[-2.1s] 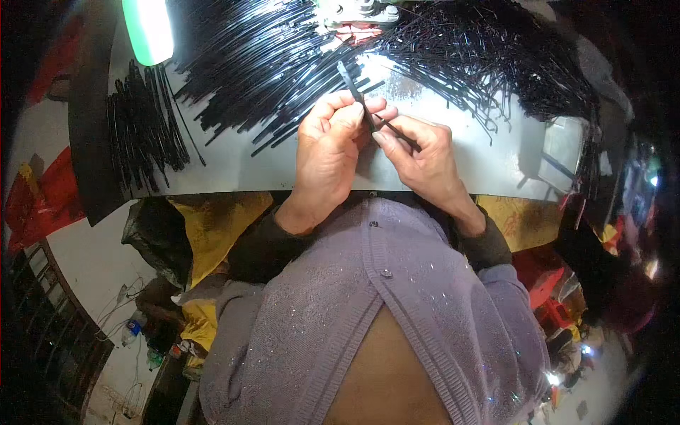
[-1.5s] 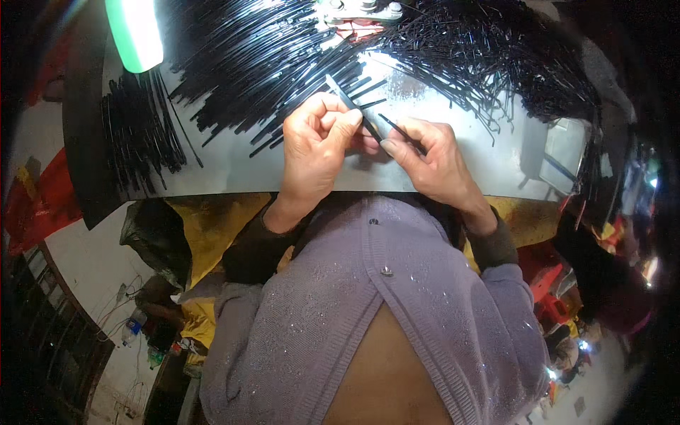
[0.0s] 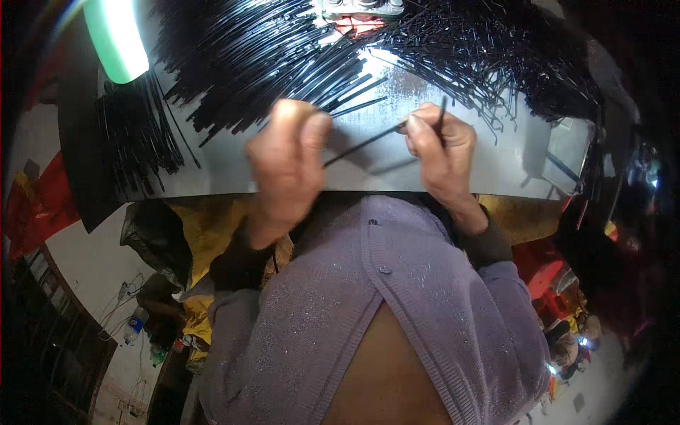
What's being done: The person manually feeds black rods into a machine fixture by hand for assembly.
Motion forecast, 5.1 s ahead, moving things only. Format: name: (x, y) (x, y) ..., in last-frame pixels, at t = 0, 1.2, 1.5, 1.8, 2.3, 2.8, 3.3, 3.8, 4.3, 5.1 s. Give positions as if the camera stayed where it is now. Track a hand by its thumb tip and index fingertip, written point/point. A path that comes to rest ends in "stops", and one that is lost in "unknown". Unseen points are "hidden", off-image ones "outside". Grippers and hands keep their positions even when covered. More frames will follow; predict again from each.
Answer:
black folding umbrella rib: (356, 148) (394, 140) (386, 128) hidden hidden hidden hidden hidden hidden hidden
short black channel rod: (440, 119) hidden hidden (413, 127) (422, 113) (396, 43) (398, 39) (399, 34) (401, 30) (407, 29)
left hand: (320, 114)/(319, 120) (389, 143)/(383, 134) (380, 129)/(360, 133) (380, 123)/(367, 128) (307, 23)/(302, 7) (333, 10)/outside (345, 17)/(349, 1) (352, 10)/outside (355, 10)/outside (344, 34)/outside
right hand: (409, 122)/(408, 134) (429, 120)/(430, 71) (400, 140)/(392, 123) (398, 130)/(392, 123) (401, 104)/(397, 101) (364, 42)/(360, 44) (368, 35)/(363, 33) (378, 20)/(371, 25) (377, 20)/(366, 23) (388, 19)/(375, 27)

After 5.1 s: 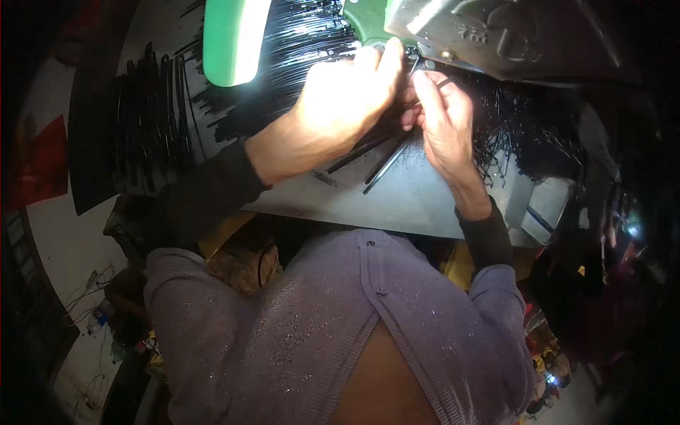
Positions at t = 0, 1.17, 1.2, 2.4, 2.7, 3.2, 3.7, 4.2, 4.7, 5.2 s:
black folding umbrella rib: hidden (375, 69) (381, 64) (405, 49) (425, 63) (450, 132) (374, 136) (353, 118) (357, 128) (361, 130)
left hand: (380, 82)/(404, 53) (314, 74)/(328, 81) (314, 69)/(333, 73) (354, 37)/(368, 43) (338, 23)/(350, 35) (394, 82)/(405, 81) (379, 79)/(392, 77) (393, 74)/(388, 83) (401, 77)/(404, 51) (400, 69)/(409, 52)
right hand: (420, 77)/(406, 81) (475, 76)/(446, 68) (484, 76)/(456, 66) (481, 74)/(449, 65) (477, 114)/(446, 108) (522, 114)/(523, 109) (438, 100)/(428, 85) (409, 89)/(407, 85) (418, 74)/(411, 77) (422, 68)/(413, 68)

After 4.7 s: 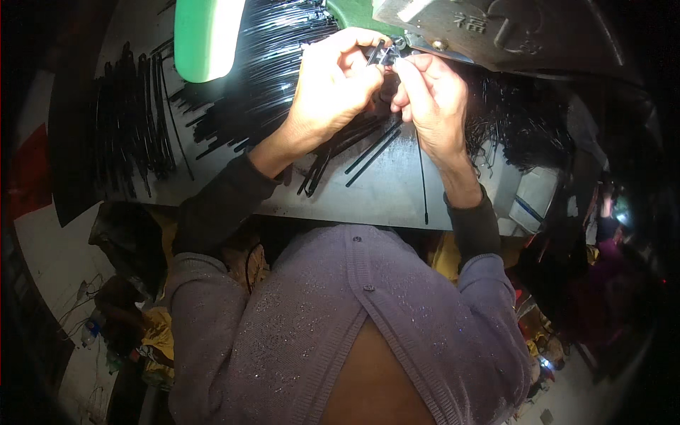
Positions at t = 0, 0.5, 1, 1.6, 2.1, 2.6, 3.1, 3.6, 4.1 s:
black folding umbrella rib: (340, 122) (344, 124) (348, 115) (354, 115) (368, 114) (371, 112) (346, 115) hidden hidden
long thin black ball-tipped rod: (419, 143) (420, 140) (419, 131) (385, 135) (394, 135) (396, 133) (364, 136) hidden hidden
left hand: (385, 69)/(389, 42) (384, 60)/(394, 43) (393, 60)/(394, 43) (388, 66)/(395, 47) (400, 56)/(392, 42) (401, 53)/(393, 42) (393, 48)/(391, 50) (339, 144)/(335, 121) (348, 149)/(356, 142)
right hand: (402, 65)/(395, 68) (407, 58)/(397, 59) (408, 57)/(399, 58) (388, 96)/(371, 126) (394, 88)/(383, 120) (399, 83)/(384, 115) (350, 148)/(334, 175) (425, 120)/(428, 112) (426, 115)/(429, 114)

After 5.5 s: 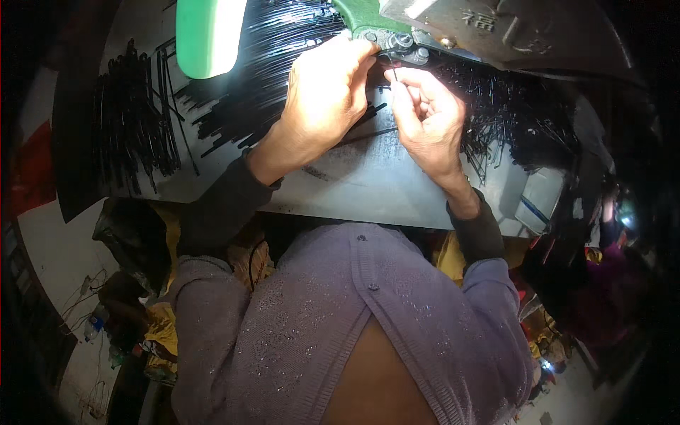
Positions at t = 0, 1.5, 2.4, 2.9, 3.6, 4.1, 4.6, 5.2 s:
short black channel rod: hidden hidden (350, 134) (367, 190) (395, 108) (397, 97) (404, 93) (417, 91)
left hand: (368, 62)/(377, 50) (378, 48)/(391, 35) (298, 19)/(300, 8) (310, 13)/outside (345, 41)/(366, 24) (360, 53)/(370, 38) (373, 50)/(373, 39) (381, 52)/(389, 39)
right hand: (391, 89)/(392, 78) (405, 68)/(399, 63) (356, 123)/(345, 114) (386, 190)/(382, 184) (382, 101)/(383, 100) (379, 89)/(379, 87) (385, 81)/(387, 80) (402, 79)/(401, 78)

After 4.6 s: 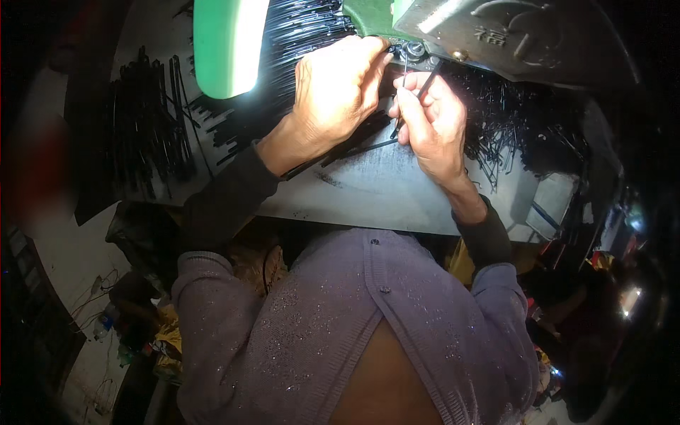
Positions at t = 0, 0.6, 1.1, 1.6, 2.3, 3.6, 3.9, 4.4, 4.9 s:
short black channel rod: (416, 101) (430, 99) (432, 97) (408, 98) (387, 83) hidden hidden hidden hidden
black folding umbrella rib: hidden hidden hidden (354, 101) (332, 98) (397, 42) (410, 45) (439, 94) (442, 153)
left hand: (385, 59)/(385, 48) (394, 60)/(401, 47) (389, 65)/(406, 43) (360, 103)/(359, 117) (324, 93)/(326, 114) (360, 27)/(381, 36) (359, 31)/(372, 40) (373, 55)/(388, 54) (403, 109)/(407, 115)
right hand: (398, 90)/(399, 88) (415, 88)/(414, 86) (418, 87)/(416, 83) (431, 83)/(405, 77) (414, 66)/(388, 70) (488, 65)/(461, 51) (484, 70)/(452, 63) (545, 116)/(544, 108) (560, 123)/(563, 116)

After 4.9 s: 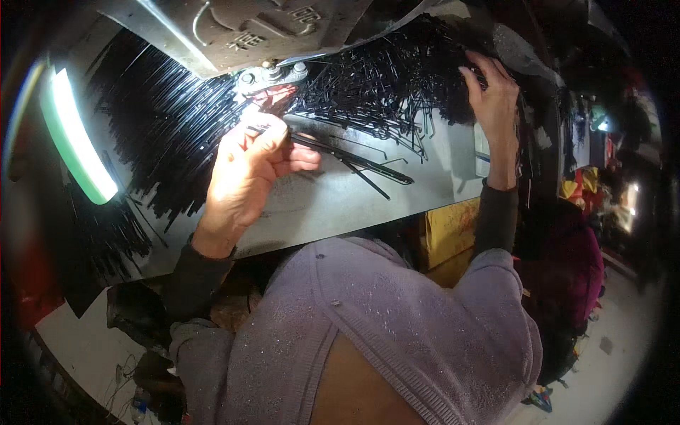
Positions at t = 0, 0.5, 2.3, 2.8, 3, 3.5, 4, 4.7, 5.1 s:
black folding umbrella rib: (335, 151) (296, 167) (260, 162) (261, 156) (255, 156) (268, 144) (267, 143) (263, 152) (255, 162)
long thin black ball-tipped rod: hidden hidden (339, 139) (344, 133) (334, 138) (308, 152) (314, 150) (314, 148) (312, 144)
left hand: (279, 129)/(288, 131) (263, 130)/(274, 108) (269, 94)/(268, 72) (269, 85)/(275, 66) (264, 84)/(273, 71) (279, 74)/(271, 70) (279, 77)/(273, 76) (276, 88)/(266, 89) (273, 104)/(263, 107)
right hand: (468, 63)/(468, 55) (324, 101)/(308, 87) (290, 80)/(286, 86) (300, 68)/(293, 79) (299, 69)/(300, 99) (290, 114)/(291, 148) (293, 104)/(298, 148) (293, 115)/(303, 151) (293, 88)/(282, 102)

